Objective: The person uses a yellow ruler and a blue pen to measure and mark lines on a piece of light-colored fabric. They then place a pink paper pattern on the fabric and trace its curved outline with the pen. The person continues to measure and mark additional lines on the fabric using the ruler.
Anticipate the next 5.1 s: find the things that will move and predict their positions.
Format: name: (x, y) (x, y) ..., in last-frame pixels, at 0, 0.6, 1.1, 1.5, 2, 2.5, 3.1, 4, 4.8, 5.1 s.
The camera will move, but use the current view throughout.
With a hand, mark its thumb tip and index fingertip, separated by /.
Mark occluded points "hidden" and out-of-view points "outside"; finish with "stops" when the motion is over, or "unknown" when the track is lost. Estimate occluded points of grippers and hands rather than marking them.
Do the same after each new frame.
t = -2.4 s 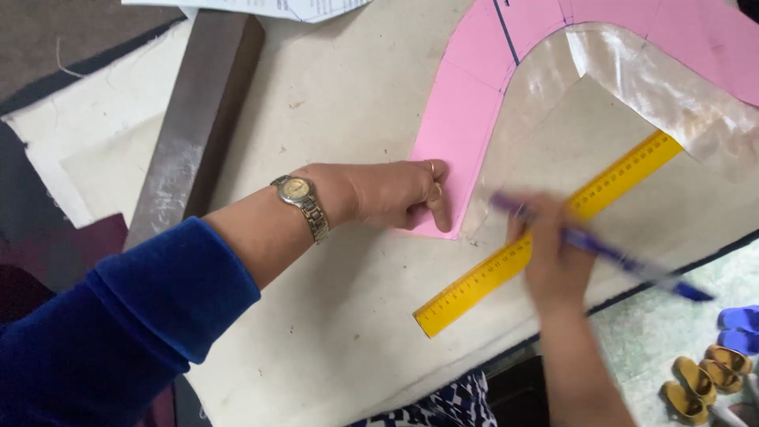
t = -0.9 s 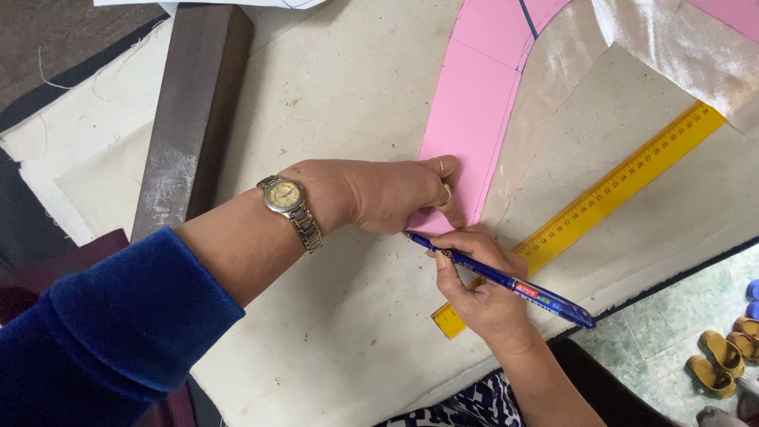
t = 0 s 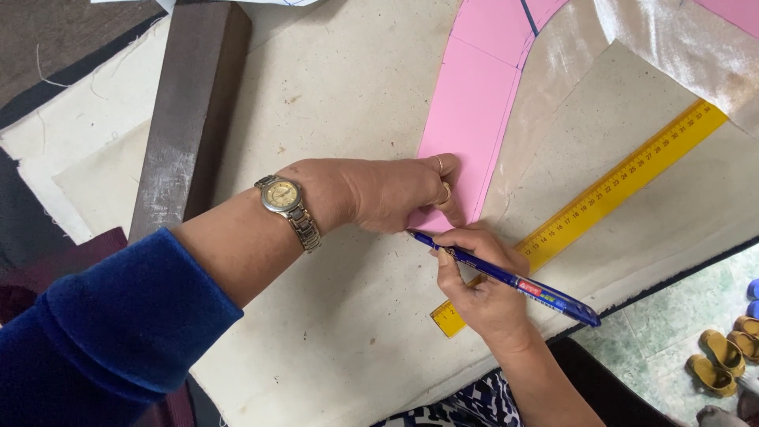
blue pen: (504, 276) (513, 277) (504, 280) (512, 281) (516, 283) (524, 283) (526, 284) (540, 293) (539, 291) (546, 294)
left hand: (415, 220)/(446, 225) (414, 219)/(445, 221) (418, 216)/(446, 224) (418, 216)/(445, 220) (424, 218)/(453, 219) (425, 221)/(456, 221) (423, 221)/(454, 221) (423, 221)/(455, 222) (432, 225)/(454, 224) (433, 224)/(451, 223)
right hand: (440, 253)/(442, 239) (447, 251)/(448, 239) (441, 251)/(440, 240) (448, 251)/(446, 242) (451, 255)/(450, 244) (459, 254)/(459, 244) (464, 253)/(461, 245) (472, 256)/(471, 247) (472, 254)/(471, 246) (479, 255)/(478, 249)

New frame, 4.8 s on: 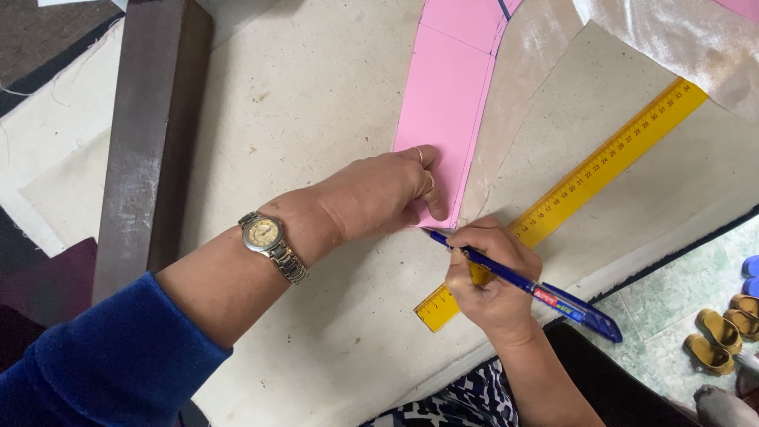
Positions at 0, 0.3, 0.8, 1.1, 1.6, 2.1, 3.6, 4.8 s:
blue pen: (522, 282) (529, 285) (524, 287) (524, 287) (548, 292) (538, 286) (545, 290) (588, 278)
left hand: (414, 220)/(436, 218) (415, 219)/(433, 217) (420, 221)/(439, 216) (421, 222)/(438, 217) (426, 223)/(436, 217) stops
right hand: (454, 248)/(453, 240) (461, 248)/(460, 243) (458, 249)/(457, 242) (458, 249)/(456, 241) (480, 250)/(474, 246) (470, 251)/(468, 244) (478, 249)/(474, 245) (515, 237)/(511, 240)

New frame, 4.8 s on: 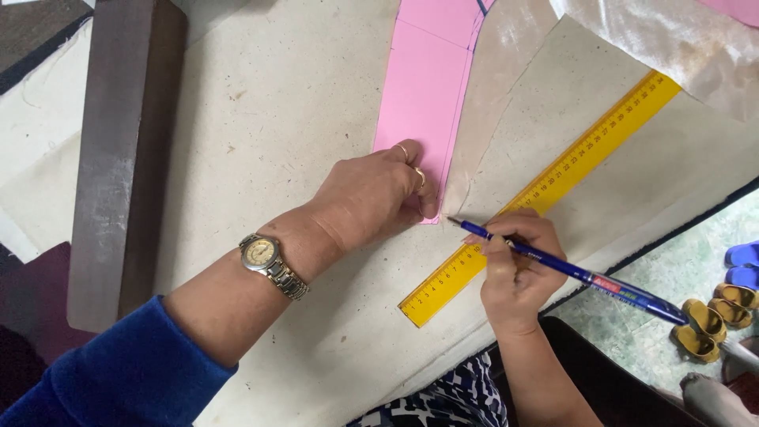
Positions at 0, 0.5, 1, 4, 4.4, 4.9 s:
yellow ruler: (567, 176) (567, 176) (567, 176) (234, 105) (233, 132) (233, 132)
blue pen: (567, 269) (567, 264) (558, 259) outside outside outside
left hand: (415, 220)/(424, 216) (417, 219)/(421, 216) (421, 218)/(422, 212) (230, 313)/(229, 310) (396, 179)/(360, 170) (417, 176)/(375, 154)
right hand: (496, 231)/(492, 234) (505, 227)/(499, 215) (495, 222)/(488, 203) unknown

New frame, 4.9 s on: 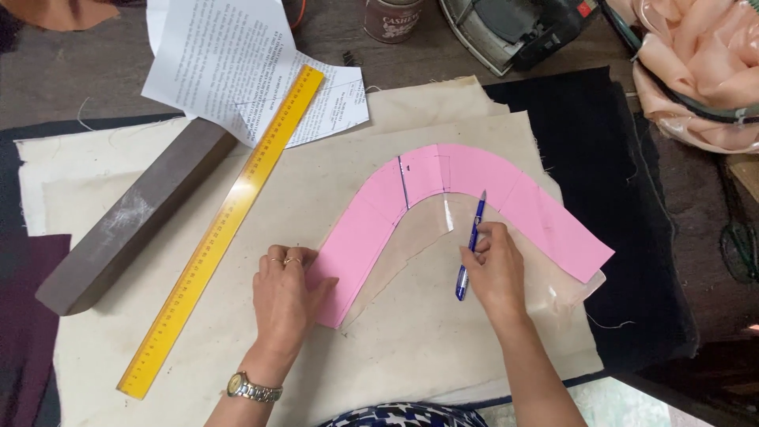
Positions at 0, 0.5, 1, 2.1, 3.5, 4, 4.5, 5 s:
yellow ruler: (223, 229) (223, 229) (223, 229) (223, 229) (219, 210) (333, 201) (354, 312) (340, 315)
blue pen: (471, 246) (479, 249) (488, 245) (453, 265) (445, 279) (458, 310) (465, 341) (387, 357)
curved pink paper pattern: (438, 168) (437, 167) (394, 143) (114, 151) (143, 132) stops
left hand: (330, 286)/(309, 260) (331, 285)/(309, 262) (263, 223)/(255, 229) (128, 303)/(121, 304) (199, 276)/(211, 274) (317, 273)/(296, 266) (263, 296)/(280, 272) (265, 298)/(285, 270)
right hand: (465, 251)/(482, 231) (478, 259)/(490, 236) (489, 250)/(490, 237) (457, 256)/(460, 257) (438, 240)/(429, 244) (435, 285)/(442, 272) (448, 324)/(459, 331) (365, 333)/(388, 327)

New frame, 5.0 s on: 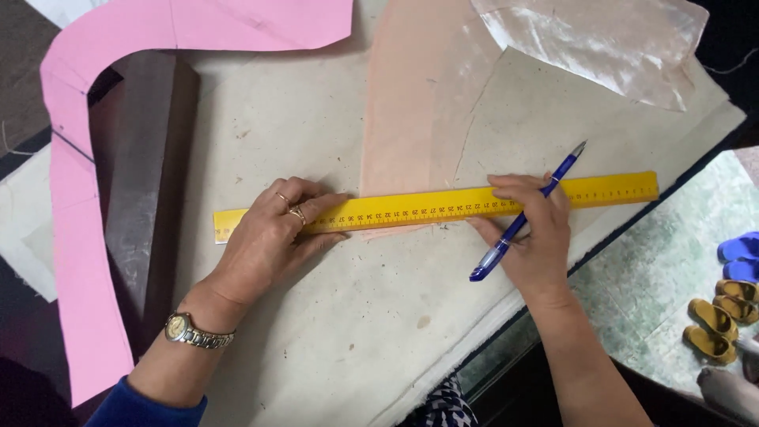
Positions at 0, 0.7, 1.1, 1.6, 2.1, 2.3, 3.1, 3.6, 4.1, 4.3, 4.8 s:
blue pen: (528, 212) (520, 215) (517, 214) (517, 214) (516, 215) (516, 215) (519, 213) (517, 213) (516, 216) (515, 218) (561, 256)
left hand: (340, 235)/(344, 193) (344, 232)/(342, 208) (342, 231)/(340, 213) (341, 232)/(339, 217) (341, 232)/(340, 215) (340, 232)/(339, 215) (341, 231)/(340, 212) (340, 229)/(339, 214) (336, 228)/(340, 222) (359, 246)/(373, 233) (364, 234)/(408, 227)
right hand: (468, 218)/(496, 193) (459, 223)/(486, 203) (458, 223)/(481, 200) (459, 221)/(481, 202) (457, 222)/(480, 202) (457, 222)/(481, 202) (459, 222)/(481, 199) (456, 222)/(482, 206) (454, 225)/(480, 209) (455, 227)/(481, 210) (558, 232)/(522, 200)

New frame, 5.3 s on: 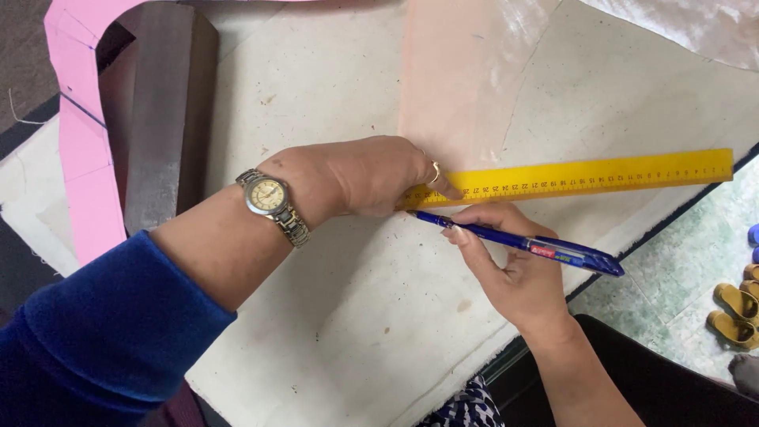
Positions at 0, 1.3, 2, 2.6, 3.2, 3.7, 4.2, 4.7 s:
blue pen: (516, 241) (513, 249) (519, 252) (521, 269) (514, 258) (631, 220) (586, 173) (536, 238)
left hand: (401, 207)/(447, 199) (403, 206)/(458, 200) (404, 204)/(462, 200) (409, 204)/(460, 198) (418, 201)/(457, 195) (425, 199)/(464, 190) (426, 198)/(464, 191) (425, 202)/(457, 193)
right hand: (453, 230)/(455, 215) (453, 230)/(454, 217) (468, 228)/(466, 219) (482, 235)/(469, 225) (467, 230)/(459, 222) (559, 188)/(556, 194) (532, 166)/(527, 160) (485, 219)/(479, 212)

